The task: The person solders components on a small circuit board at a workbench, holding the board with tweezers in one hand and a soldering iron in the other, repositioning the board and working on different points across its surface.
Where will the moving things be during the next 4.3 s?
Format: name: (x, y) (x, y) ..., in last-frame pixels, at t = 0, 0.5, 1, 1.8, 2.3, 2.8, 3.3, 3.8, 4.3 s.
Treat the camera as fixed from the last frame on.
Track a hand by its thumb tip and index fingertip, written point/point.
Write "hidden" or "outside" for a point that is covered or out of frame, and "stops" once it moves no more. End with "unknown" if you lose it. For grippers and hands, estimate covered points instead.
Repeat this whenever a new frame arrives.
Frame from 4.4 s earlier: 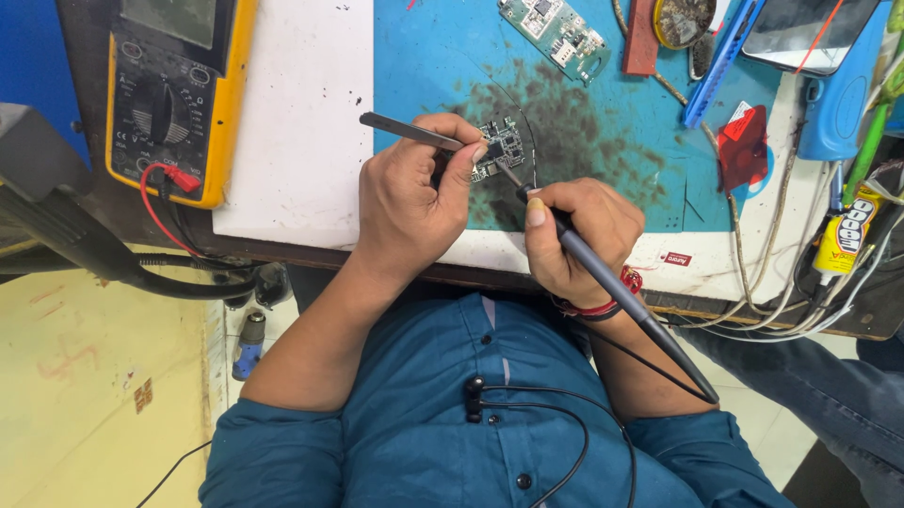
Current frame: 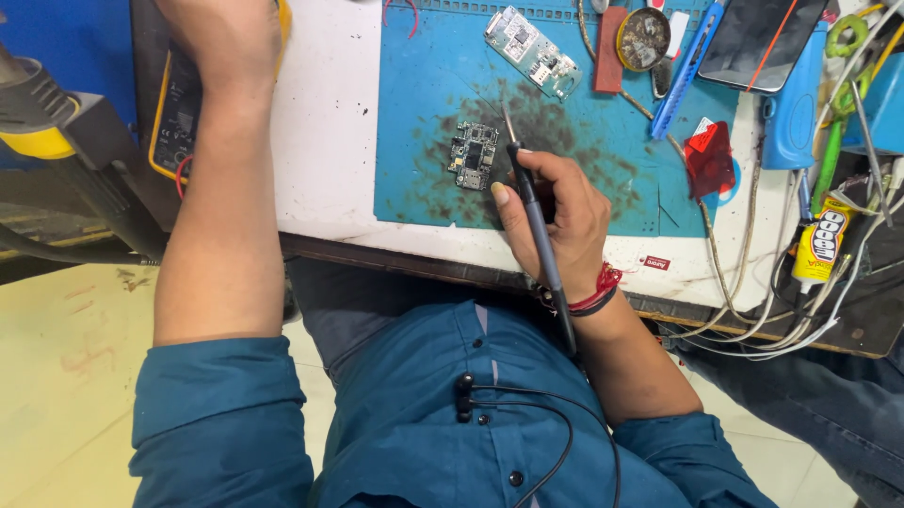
metal tweezers: hidden (351, 114) (424, 167) (424, 171) (417, 164) stops
gray soldering iron: (534, 219) (574, 212) (580, 221) (571, 223) (568, 224) (579, 230) (578, 233) (571, 234) (570, 234)
right hand: (497, 186)/(523, 154) (533, 179)/(548, 156) (541, 188)/(546, 178) (529, 190)/(536, 180) (531, 193)/(536, 182) (539, 196)/(544, 187) (535, 196)/(545, 200) (526, 196)/(539, 200) (525, 197)/(539, 202)

